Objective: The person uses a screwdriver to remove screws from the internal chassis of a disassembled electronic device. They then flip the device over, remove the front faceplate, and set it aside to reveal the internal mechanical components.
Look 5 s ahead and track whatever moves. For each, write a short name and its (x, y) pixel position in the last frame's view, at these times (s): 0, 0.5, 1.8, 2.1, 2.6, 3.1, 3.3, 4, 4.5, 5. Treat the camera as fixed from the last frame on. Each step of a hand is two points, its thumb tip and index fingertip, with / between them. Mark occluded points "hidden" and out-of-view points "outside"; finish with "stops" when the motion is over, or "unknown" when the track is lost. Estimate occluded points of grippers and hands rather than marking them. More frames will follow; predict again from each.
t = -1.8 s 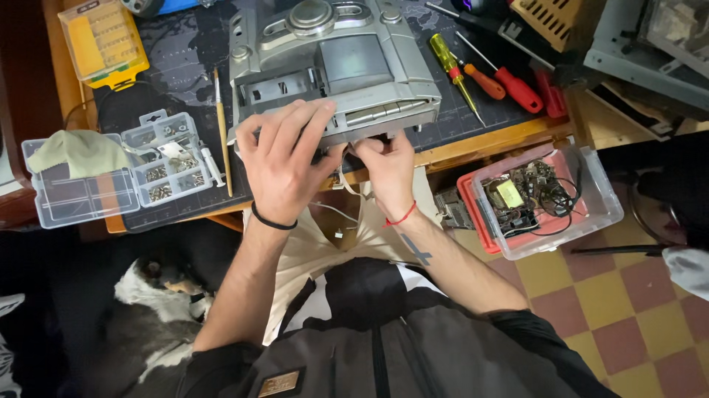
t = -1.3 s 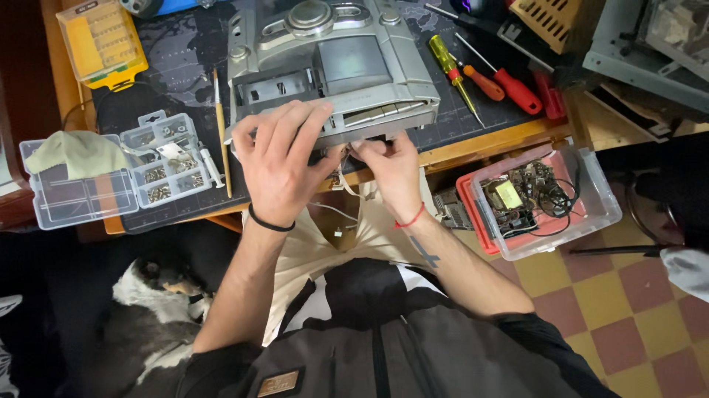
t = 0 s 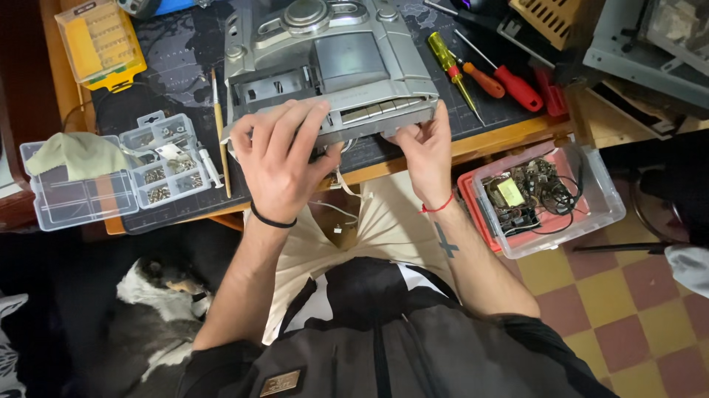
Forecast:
silver stereo front faceplate: (326, 62) (327, 66) (324, 69) (324, 69) (325, 67) (325, 69) (325, 69) (323, 70) (318, 71) (313, 71)
dual cassette deck mechanism: (358, 113) (361, 117) (369, 118) (371, 117) (373, 115) (372, 117) hidden hidden hidden (334, 124)
left hand: (345, 131)/(326, 105) (339, 137)/(334, 112) (354, 124)/(367, 123) (352, 124)/(364, 125) (354, 129)/(362, 125) (355, 123)/(364, 121) (363, 115)/(376, 115) (364, 123)/(365, 126) (328, 135)/(338, 119) (318, 149)/(284, 144)
right hand: (396, 133)/(409, 108) (407, 134)/(415, 115) (413, 104)/(393, 108) (402, 118)/(401, 107) (399, 119)/(400, 110) (405, 108)/(390, 111) (408, 107)/(392, 110) (407, 115)/(396, 117) (394, 131)/(400, 120) (395, 126)/(398, 116)

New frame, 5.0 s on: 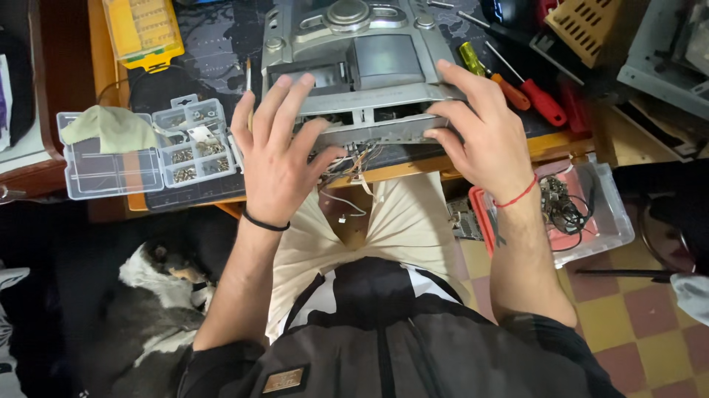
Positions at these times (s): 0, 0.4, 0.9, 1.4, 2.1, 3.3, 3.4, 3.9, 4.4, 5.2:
silver stereo front faceplate: (357, 64) (357, 63) (360, 57) (362, 48) (360, 59) (359, 69) stops
dual cassette deck mechanism: (371, 117) (378, 113) (372, 139) (380, 141) (375, 150) (364, 156) (364, 158) (373, 152) (372, 153) (367, 160)
left hand: (352, 140)/(321, 132) (347, 136)/(321, 137) (348, 134)/(325, 129) (353, 124)/(328, 111) (333, 135)/(324, 119) (309, 182)/(304, 171) (309, 179)/(306, 169) (352, 155)/(356, 110) (354, 145)/(357, 95) (328, 197)/(292, 178)
right hand: (429, 124)/(434, 114) (424, 128)/(424, 105) (416, 143)/(431, 131) (421, 149)/(426, 141) (402, 167)/(415, 144) (380, 182)/(377, 172) (374, 187)/(372, 176) (372, 188)/(369, 174) (382, 176)/(380, 163) (409, 161)/(411, 148)

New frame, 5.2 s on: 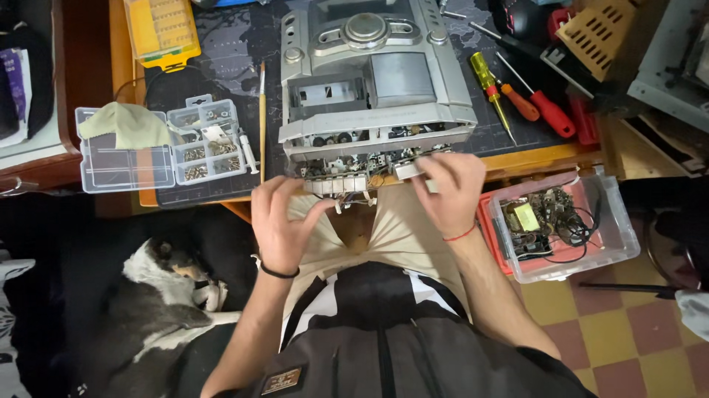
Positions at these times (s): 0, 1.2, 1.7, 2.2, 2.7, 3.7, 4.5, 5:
silver stereo front faceplate: (372, 73) (372, 73) (380, 64) (384, 71) (383, 76) (381, 70) (363, 27) (363, 27)
dual cassette deck mechanism: (374, 166) (377, 163) (378, 154) (382, 168) (380, 166) (383, 170) (377, 181) (384, 212)
left hand: (335, 201)/(301, 181) (328, 179)/(310, 164) (324, 183)/(308, 166) (316, 199)/(311, 182) (313, 194)/(304, 172) (329, 144)/(295, 144) (334, 231)/(307, 160) (331, 265)/(317, 208)
right hand: (416, 168)/(418, 156) (423, 166)/(448, 151) (426, 167)/(449, 151) (432, 184)/(451, 164) (428, 178)/(451, 163) (425, 195)/(451, 182) (421, 209)/(446, 197) (434, 236)/(461, 219)

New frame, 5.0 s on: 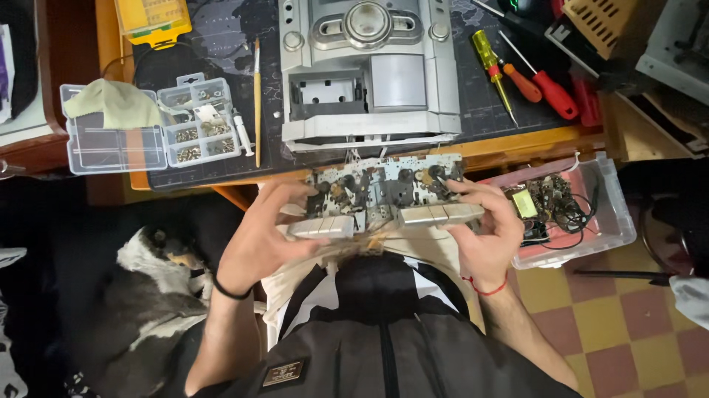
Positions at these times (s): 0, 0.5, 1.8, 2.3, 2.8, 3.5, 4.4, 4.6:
dual cassette deck mechanism: (382, 195) (381, 139) (363, 62) (366, 70) (366, 66) (367, 68) (364, 64) (364, 62)
left hand: (328, 249)/(313, 191) (314, 197)/(282, 146) (289, 107)/(281, 80) (300, 126)/(292, 96) (322, 124)/(298, 104) (304, 142)/(285, 155) (310, 125)/(297, 107) (304, 126)/(290, 106)
right hand: (433, 218)/(461, 202) (457, 175)/(491, 153) (426, 81)/(444, 75) (422, 97)/(443, 79) (417, 104)/(434, 81) (419, 112)/(437, 90) (425, 97)/(420, 81) (416, 105)/(421, 82)

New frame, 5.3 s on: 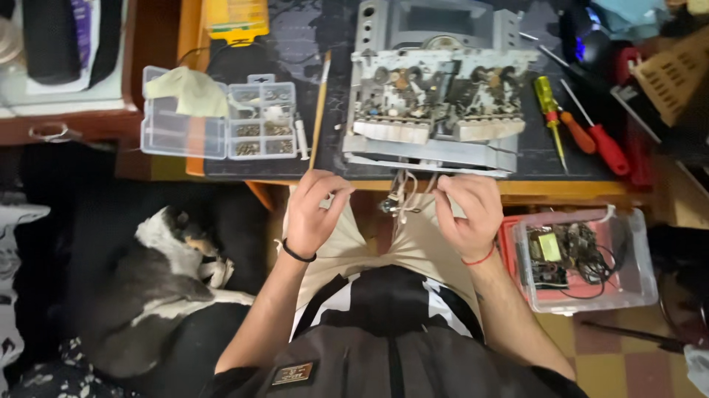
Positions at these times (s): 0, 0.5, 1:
left hand: (349, 184)/(348, 183) (314, 169)/(303, 169) (310, 163)/(302, 170)
right hand: (437, 187)/(438, 180) (408, 175)/(400, 169) (434, 174)/(424, 164)

